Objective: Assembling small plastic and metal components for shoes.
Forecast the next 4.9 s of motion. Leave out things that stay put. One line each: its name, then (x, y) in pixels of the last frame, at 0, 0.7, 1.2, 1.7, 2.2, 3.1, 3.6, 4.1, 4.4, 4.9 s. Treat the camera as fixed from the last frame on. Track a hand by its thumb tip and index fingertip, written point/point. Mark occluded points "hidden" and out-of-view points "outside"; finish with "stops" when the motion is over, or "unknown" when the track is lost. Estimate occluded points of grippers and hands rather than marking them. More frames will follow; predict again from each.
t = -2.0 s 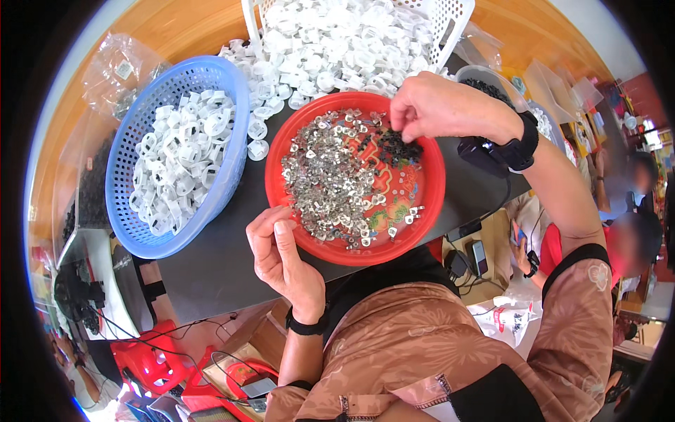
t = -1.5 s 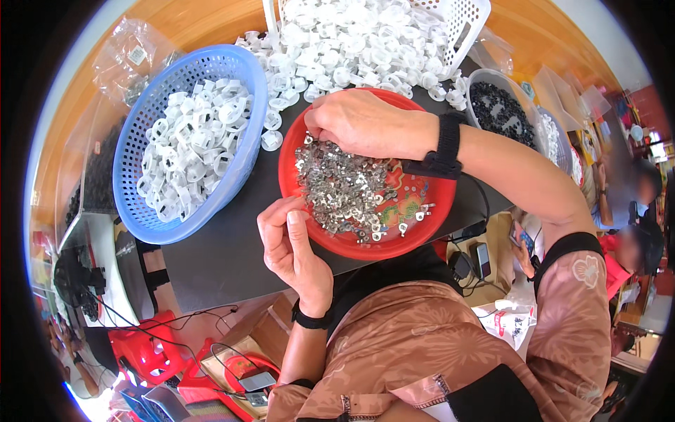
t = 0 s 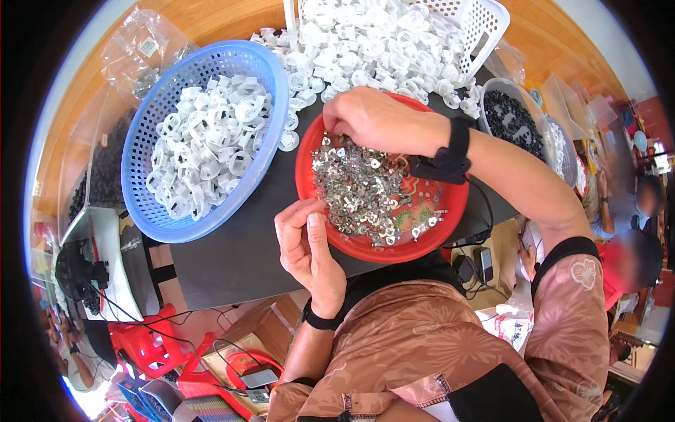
left hand: (311, 214)/(324, 212) (316, 214)/(325, 209) (319, 216)/(312, 202) (313, 217)/(304, 200) (314, 214)/(310, 200) (310, 214)/(308, 203) (312, 209)/(309, 197) (310, 206)/(309, 195) (308, 201)/(307, 188) (307, 201)/(304, 189)
right hand: (340, 128)/(337, 126) (359, 109)/(357, 106) (447, 162)/(448, 158) (429, 178)/(412, 157) (423, 158)/(395, 143) (452, 97)/(453, 95) (439, 114)/(431, 98) (416, 104)/(412, 94) (418, 103)/(411, 101) (437, 97)/(423, 87)

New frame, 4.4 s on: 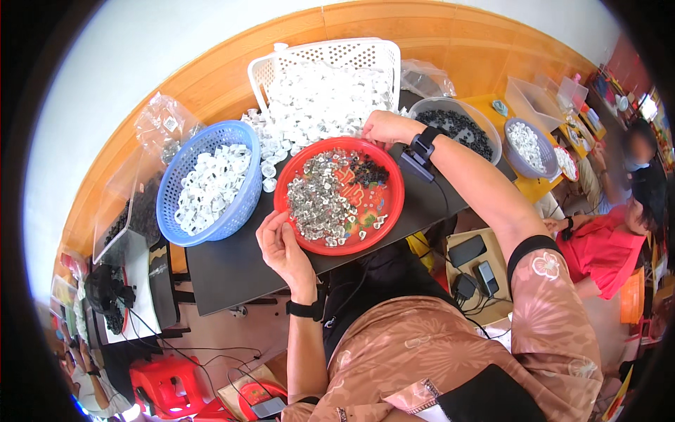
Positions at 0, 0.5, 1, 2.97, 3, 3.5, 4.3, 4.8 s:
white round plastic cap: hidden (361, 137) (329, 202) (322, 211) (323, 211) (329, 211) (358, 214) (342, 210)
left hand: (286, 225)/(284, 215) (284, 224)/(281, 215) (321, 221)/(316, 199) (308, 217)/(309, 198) (308, 217)/(308, 199) (316, 216)/(318, 196) (338, 207)/(352, 201) (329, 201)/(338, 198)
right hand: (366, 142)/(363, 143) (365, 130)/(354, 127) (334, 190)/(327, 186) (389, 214)/(394, 211) (389, 215)/(394, 212) (381, 216)/(384, 210) (357, 194)/(354, 185) (354, 201)/(350, 188)

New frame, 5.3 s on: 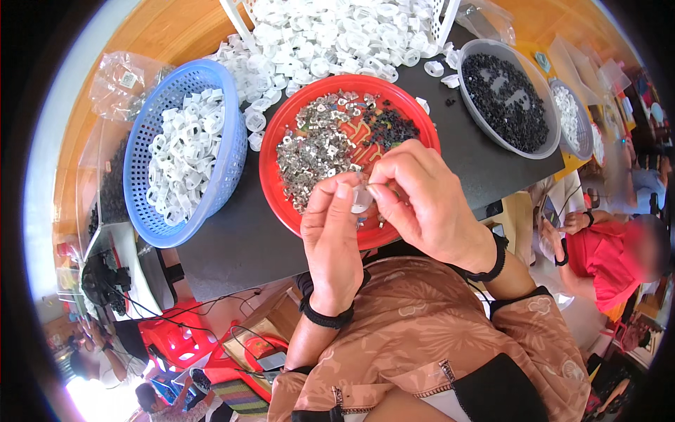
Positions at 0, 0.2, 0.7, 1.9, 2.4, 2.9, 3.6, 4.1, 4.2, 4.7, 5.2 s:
white round plastic cap: (360, 198) (359, 193) (358, 193) (355, 197) (348, 196) (352, 201) (371, 205) (380, 221) (400, 221) (435, 249) (370, 273)
left hand: (339, 189)/(351, 178) (334, 188)/(348, 168) (336, 194)/(348, 171) (349, 200)/(348, 179) (345, 199)/(349, 180) (345, 205)/(355, 184) (372, 213)/(376, 189) (376, 229)/(383, 202) (388, 228)/(401, 201) (417, 270)/(428, 233) (359, 287)/(365, 260)
right hand: (377, 193)/(380, 180) (381, 192)/(387, 181) (380, 208)/(373, 196) (363, 208)/(360, 184) (363, 209)/(356, 181) (363, 216)/(358, 185) (387, 215)/(379, 192) (388, 231)/(386, 208) (402, 233)/(404, 208) (431, 259)/(432, 229) (440, 172)/(441, 157)

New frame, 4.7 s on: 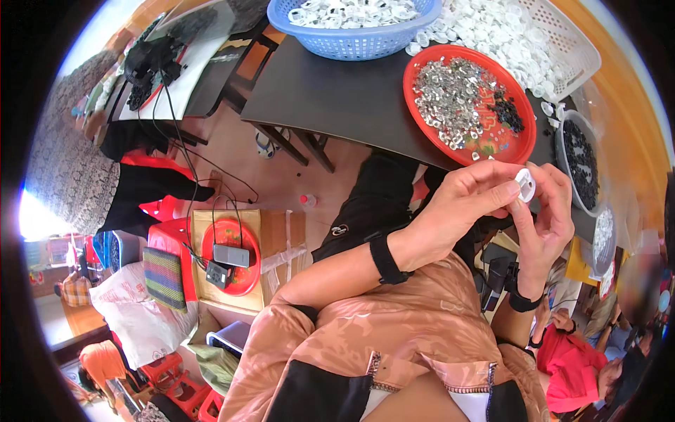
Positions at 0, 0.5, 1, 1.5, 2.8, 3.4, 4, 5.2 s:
white round plastic cap: (524, 185) (456, 182) (468, 170) (469, 148) (456, 117) (456, 117) (452, 109) (463, 112)
left hand: (512, 186)/(521, 174) (445, 182)/(456, 171) (456, 170)/(467, 157) (460, 144)/(469, 132) (456, 103)/(459, 103) (443, 101)/(459, 101) (433, 108)/(443, 95) (461, 122)/(465, 104)
right hand: (511, 198)/(531, 166) (534, 156)/(538, 147) (518, 100)/(516, 100) (513, 98)/(512, 100) (477, 109)/(480, 100) (486, 117)/(493, 113) (466, 120)/(478, 118) (476, 125)/(477, 114)

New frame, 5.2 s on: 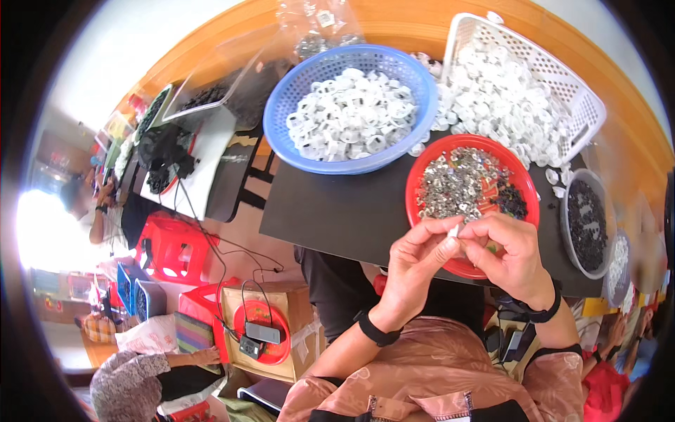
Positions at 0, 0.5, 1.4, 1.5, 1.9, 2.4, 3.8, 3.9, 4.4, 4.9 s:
white round plastic cap: (538, 196) (538, 196) (509, 220) (494, 234) (480, 226) (479, 234) (479, 247) (479, 248) (474, 252) (467, 240)
left hand: (452, 243)/(456, 220) (320, 109)/(375, 104) (479, 233)/(481, 211) (482, 233)/(485, 217) (463, 228)/(463, 221) (462, 234)/(465, 221) (478, 238)/(480, 231) (471, 236)/(473, 231) (468, 234)/(470, 229) (480, 237)/(479, 229)
right hand: (466, 244)/(467, 235) (555, 183)/(557, 177) (518, 221)/(504, 212) (503, 233)/(487, 226) (492, 228)/(485, 223) (486, 221)/(479, 218) (493, 232)/(490, 231) (492, 234)/(491, 229) (489, 244)/(481, 234) (501, 228)/(489, 218)

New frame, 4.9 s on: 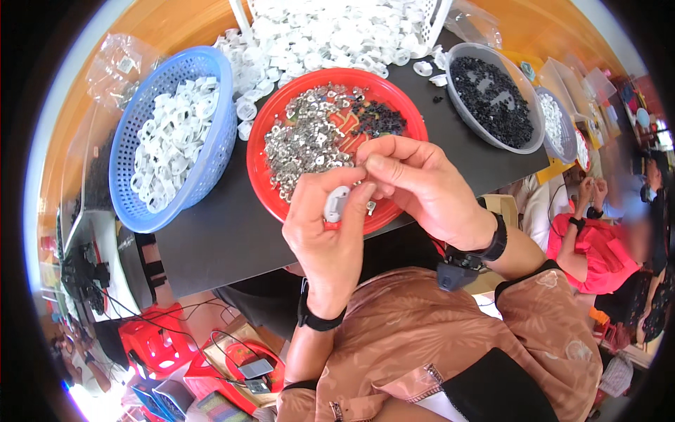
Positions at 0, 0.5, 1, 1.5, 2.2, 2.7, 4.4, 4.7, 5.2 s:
white round plastic cap: (336, 204) (329, 212) (325, 208) (324, 198) (330, 190) (330, 191) (323, 198) (328, 194) (343, 195)
small silver metal clip: (357, 176) (360, 174) (354, 190) (351, 184) (333, 191) hidden hidden hidden hidden
left hand: (359, 186)/(353, 178) (352, 187)/(350, 179) (349, 194)/(347, 192) (304, 192)/(325, 158) (309, 191)/(326, 160) (306, 194)/(317, 173) (312, 198)/(316, 171) (312, 193)/(322, 168) (322, 186)/(341, 173)
right hand: (373, 166)/(354, 161) (371, 170)/(356, 168) (364, 190)/(366, 179) (361, 189)/(367, 177) (350, 197)/(346, 190) (349, 205)/(336, 180) (378, 125)/(381, 122) (356, 137)/(361, 132) (349, 161)/(346, 162)

